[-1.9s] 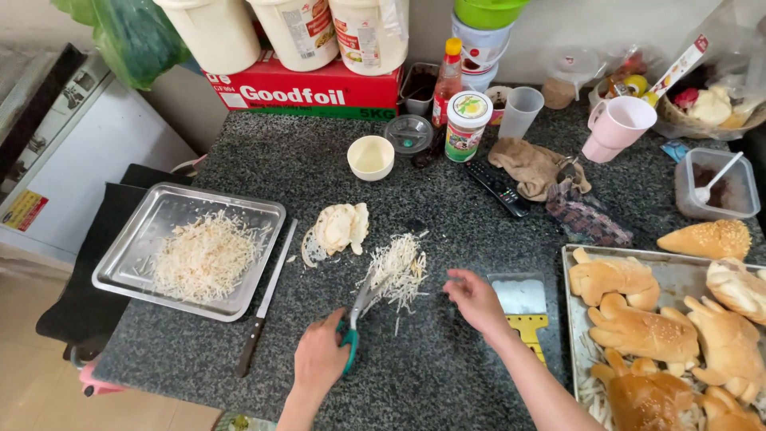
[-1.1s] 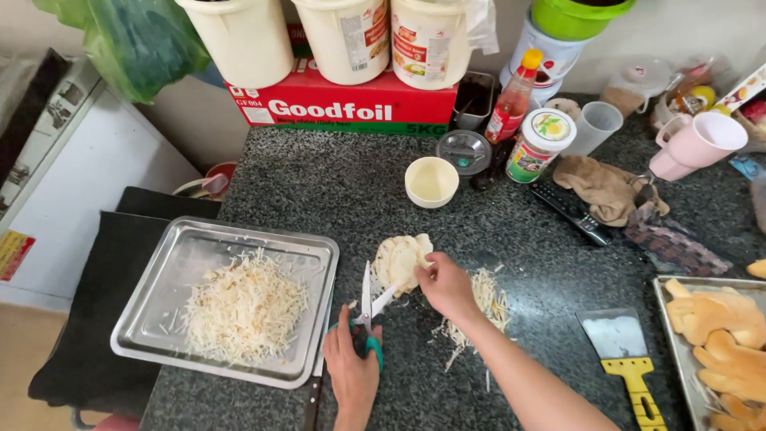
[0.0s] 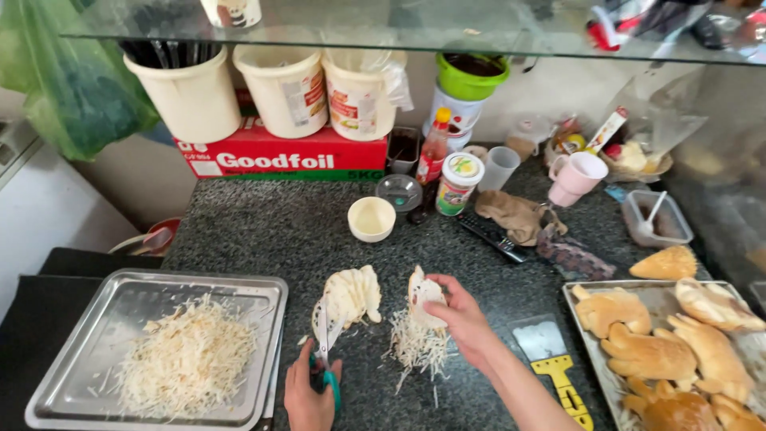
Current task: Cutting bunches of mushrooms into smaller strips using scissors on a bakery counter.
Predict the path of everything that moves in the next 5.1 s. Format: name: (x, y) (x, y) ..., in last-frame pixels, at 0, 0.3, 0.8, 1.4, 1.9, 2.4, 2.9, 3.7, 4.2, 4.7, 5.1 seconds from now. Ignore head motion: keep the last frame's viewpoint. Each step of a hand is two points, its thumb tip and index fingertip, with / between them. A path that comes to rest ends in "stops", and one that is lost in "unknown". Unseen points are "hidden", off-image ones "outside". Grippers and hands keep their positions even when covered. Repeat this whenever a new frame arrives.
teal-handled scissors: (324, 357) (378, 311) (406, 303) (398, 302) (409, 315) (421, 312) (420, 312) (427, 371) (433, 372) stops
small bunch of pale mushroom slices: (425, 299) (443, 321) (442, 341) (439, 338) (473, 354) (469, 365) (468, 363) (476, 349) (477, 355) stops
left hand: (338, 369)/(310, 342) (404, 331)/(384, 299) (425, 321)/(415, 293) (421, 325)/(408, 296) (431, 337)/(413, 302) (441, 338)/(432, 307) (440, 337)/(431, 310) (433, 399)/(417, 364) (434, 404)/(429, 378) (434, 409)/(428, 379) (431, 411)/(430, 394)
right hand: (428, 310)/(425, 280) (450, 330)/(439, 313) (445, 341)/(454, 316) (435, 350)/(436, 336) (454, 325)/(446, 325) (460, 354)/(450, 349) (462, 347)/(454, 355) (471, 342)/(464, 337) (468, 343)/(460, 339) stops

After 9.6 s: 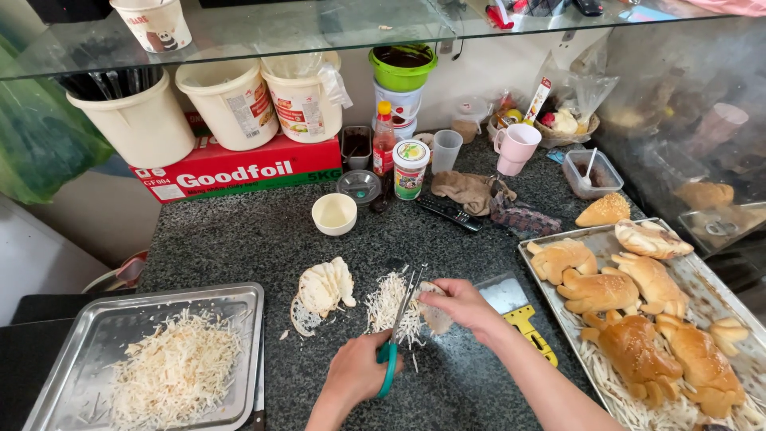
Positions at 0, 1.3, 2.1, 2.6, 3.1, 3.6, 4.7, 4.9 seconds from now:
left hand: (396, 363)/(392, 342) (396, 364)/(394, 355) (395, 364)/(394, 360) (402, 363)/(398, 360) (399, 365)/(402, 353) (400, 362)/(396, 353) (397, 364)/(395, 361) (399, 366)/(398, 364)

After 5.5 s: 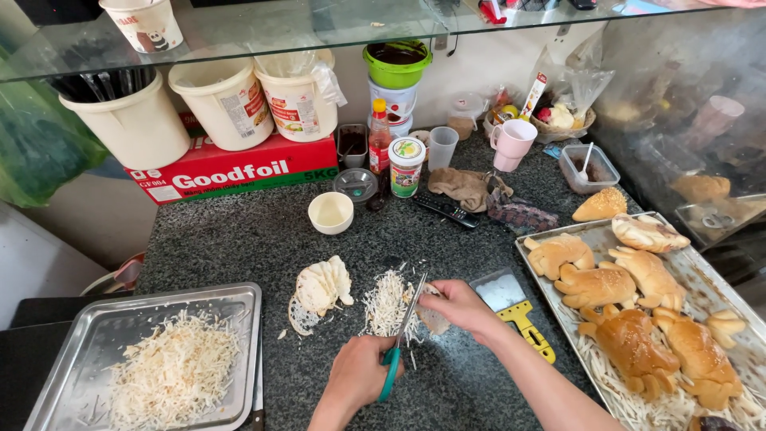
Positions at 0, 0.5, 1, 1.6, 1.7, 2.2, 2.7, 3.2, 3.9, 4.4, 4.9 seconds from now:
left hand: (394, 369)/(399, 362) (394, 366)/(394, 361) (392, 369)/(393, 365) (394, 363)/(394, 356) (396, 365)/(395, 359) (394, 367)/(396, 364) (397, 365)/(395, 351) (396, 370)/(396, 365) (397, 361)/(394, 357) (395, 367)/(398, 363) (396, 361)/(393, 342)
right hand: (423, 301)/(422, 309) (424, 299)/(422, 299) (423, 299)/(423, 303) (426, 296)/(422, 298) (425, 298)/(422, 301) (424, 298)/(422, 305) (425, 298)/(422, 299) (426, 296)/(422, 296) stops

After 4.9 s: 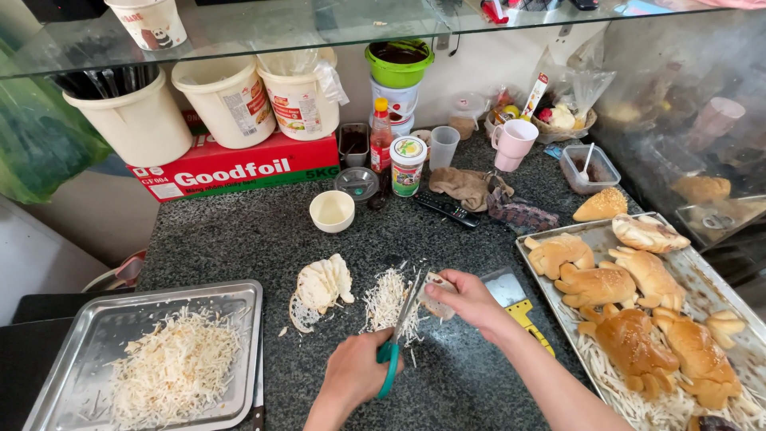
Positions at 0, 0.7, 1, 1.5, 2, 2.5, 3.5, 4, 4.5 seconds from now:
left hand: (396, 360)/(393, 341) (398, 365)/(401, 359) (395, 360)/(388, 339) (398, 363)/(399, 360) (391, 358)/(389, 344) (399, 365)/(397, 358) stops

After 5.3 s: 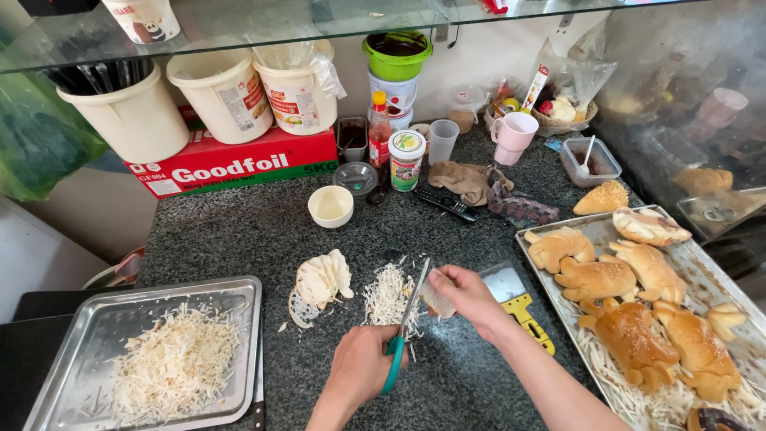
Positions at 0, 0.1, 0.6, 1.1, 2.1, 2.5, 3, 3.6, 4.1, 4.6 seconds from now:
left hand: (399, 359)/(403, 357) (395, 353)/(397, 344) (400, 358)/(399, 355) (401, 359)/(399, 357) (398, 358)/(402, 355) (396, 356)/(399, 350) (397, 351)/(396, 341) (404, 356)/(405, 344) (402, 358)/(404, 347) (400, 357)/(403, 354)

